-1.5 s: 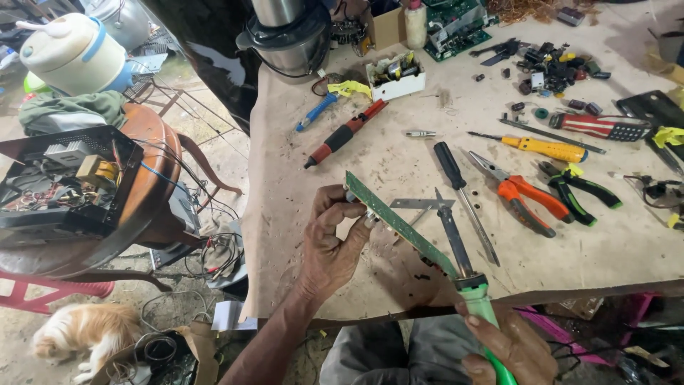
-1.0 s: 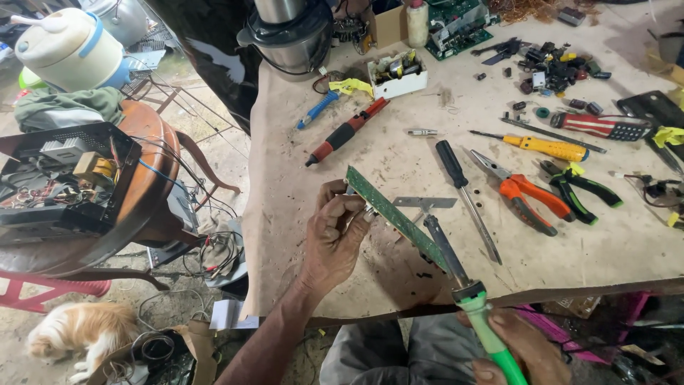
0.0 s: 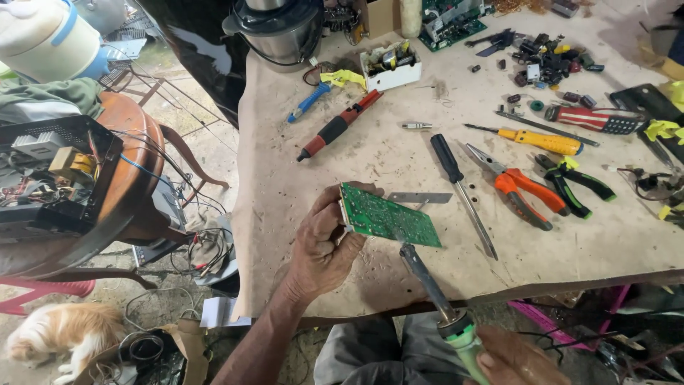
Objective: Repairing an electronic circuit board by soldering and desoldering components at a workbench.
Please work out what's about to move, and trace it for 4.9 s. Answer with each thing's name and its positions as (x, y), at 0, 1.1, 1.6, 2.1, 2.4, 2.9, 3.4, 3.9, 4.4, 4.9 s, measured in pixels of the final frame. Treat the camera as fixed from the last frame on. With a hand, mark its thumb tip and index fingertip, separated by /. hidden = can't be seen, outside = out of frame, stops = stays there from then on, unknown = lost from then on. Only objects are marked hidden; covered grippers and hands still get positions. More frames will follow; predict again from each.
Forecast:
green circuit board: (389, 217) (376, 231) (376, 231) (375, 231) (375, 232) (374, 235) stops
green-handled soldering iron: (456, 326) (448, 330) (448, 331) (442, 327) (447, 324) (453, 330) (454, 332) (455, 335) (467, 328) (465, 332)
left hand: (365, 225)/(379, 209) (349, 239)/(362, 227) (349, 237)/(363, 228) (348, 242)/(359, 227) stops
right hand: (486, 349)/(469, 323) (475, 376)/(471, 337) (479, 365)/(473, 336) (456, 352)/(450, 312) (475, 349)/(471, 327) (507, 374)/(481, 341) outside/(478, 341) (487, 383)/(475, 347) (502, 337)/(463, 352) outside/(495, 340)

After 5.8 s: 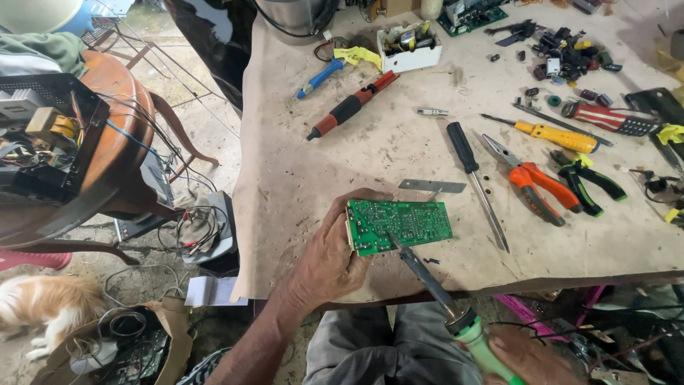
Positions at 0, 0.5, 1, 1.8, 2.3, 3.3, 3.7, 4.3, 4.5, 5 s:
right hand: outside/(493, 332) (501, 353)/(483, 327) (497, 349)/(483, 329) (501, 327)/(456, 338) (487, 364)/(472, 330) (494, 330)/(454, 343) (477, 379)/(473, 332) outside/(478, 335) (474, 356)/(462, 332) (474, 338)/(456, 326)

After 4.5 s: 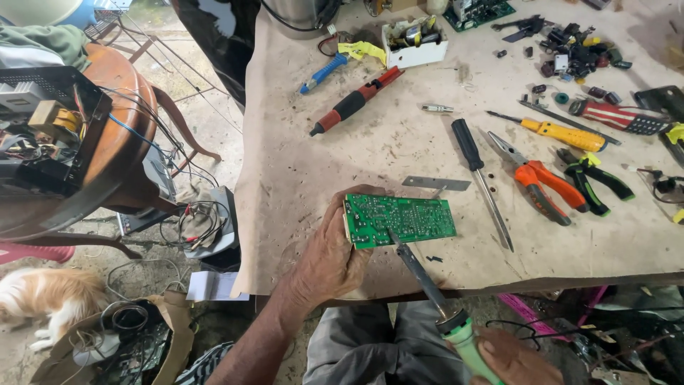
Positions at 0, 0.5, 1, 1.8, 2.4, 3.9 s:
green-handled soldering iron: (454, 323) (452, 323) (460, 320) (459, 322) (463, 327) (441, 330)
left hand: (374, 238)/(377, 207) (371, 234)/(378, 209) (374, 234)/(383, 220) (380, 237)/(383, 229) (376, 231)/(382, 227) (366, 235)/(375, 221)
right hand: (476, 355)/(464, 331) (477, 337)/(459, 325) (484, 324)/(457, 334) (489, 318)/(460, 331) (475, 336)/(454, 340) (470, 357)/(459, 329)

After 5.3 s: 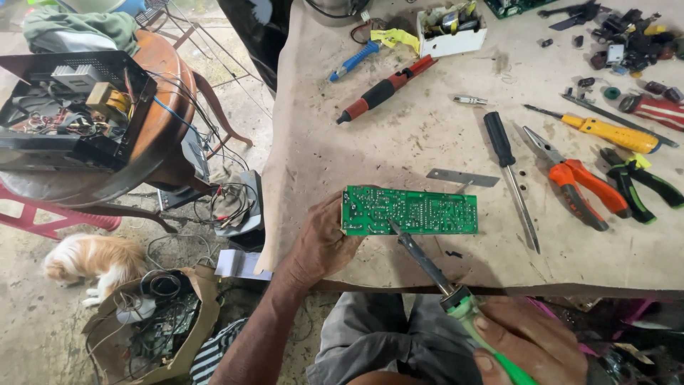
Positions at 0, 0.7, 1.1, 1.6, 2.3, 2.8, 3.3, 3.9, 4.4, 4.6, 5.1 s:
green circuit board: (409, 212) (408, 216) (408, 215) (409, 214) (408, 214) (406, 214) (405, 214) (406, 214) (405, 213) (405, 212) (396, 187)
green-handled soldering iron: (457, 302) (456, 307) (448, 310) (450, 305) (447, 304) (454, 299) (455, 300) (463, 283) (475, 284) (514, 270) (446, 171)
left hand: (371, 215)/(368, 223) (360, 218)/(360, 232) (357, 220)/(356, 236) (364, 223)/(357, 235) (364, 222)/(357, 231) (362, 222)/(357, 229) (363, 223)/(352, 232) (358, 224)/(359, 227) (364, 220)/(353, 235) (366, 226)/(369, 224) (381, 195)/(378, 200)
right hand: (479, 344)/(476, 312) (478, 354)/(479, 320) (464, 366)/(470, 322) (478, 355)/(477, 314) (465, 344)/(468, 315) (479, 341)/(476, 307) (479, 372)/(468, 304) (499, 344)/(478, 287) (515, 332)/(506, 278) (538, 349)/(537, 293) (433, 215)/(437, 188)

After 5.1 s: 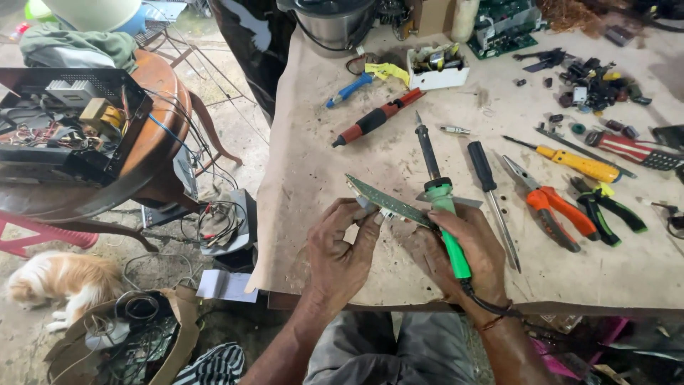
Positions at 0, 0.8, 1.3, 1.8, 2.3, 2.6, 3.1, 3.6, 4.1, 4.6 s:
green circuit board: (393, 204) (397, 201) (391, 210) (402, 208) (388, 224) (385, 234) (384, 237) stops
green-handled soldering iron: (438, 190) (450, 198) (446, 203) (445, 204) (426, 219) (420, 228) (457, 327) (434, 333) stops
left hand: (379, 211)/(377, 216) (382, 210)/(383, 203) (368, 224)/(372, 223) (398, 221)/(395, 214) (366, 235)/(377, 216) (352, 249)/(361, 239) (350, 256)/(353, 249) (350, 264)/(354, 248) (349, 264)/(355, 247) (337, 271)/(353, 244)
right hand: (426, 231)/(431, 206) (440, 237)/(448, 220) (436, 241)/(445, 225) (436, 242)/(444, 223) (416, 254)/(422, 241) (409, 275)/(420, 253) (465, 368)/(462, 344) (450, 367)/(455, 338) (467, 360)/(454, 352) (454, 375)/(459, 343)

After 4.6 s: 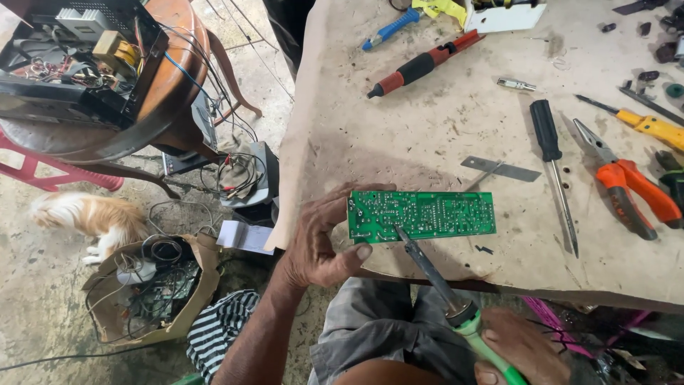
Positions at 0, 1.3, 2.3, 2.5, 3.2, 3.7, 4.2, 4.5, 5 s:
green circuit board: (422, 215) (412, 209) (413, 207) (415, 206) (410, 205) stops
green-handled soldering iron: (463, 315) (475, 295) (450, 307) (446, 303) (443, 299) (444, 298) (448, 299) (453, 301) (452, 303)
left hand: (371, 247)/(388, 216) (361, 236)/(373, 193) (350, 191)/(330, 217) (351, 191)/(359, 192) (353, 193)/(357, 173) stops
right hand: (478, 356)/(487, 325) (507, 329)/(507, 301) (459, 351)/(468, 317) (455, 348)/(463, 317) (451, 341)/(458, 312) (456, 338)/(460, 309) (463, 338)/(469, 307) (471, 342)/(472, 306) (469, 337)/(468, 306)

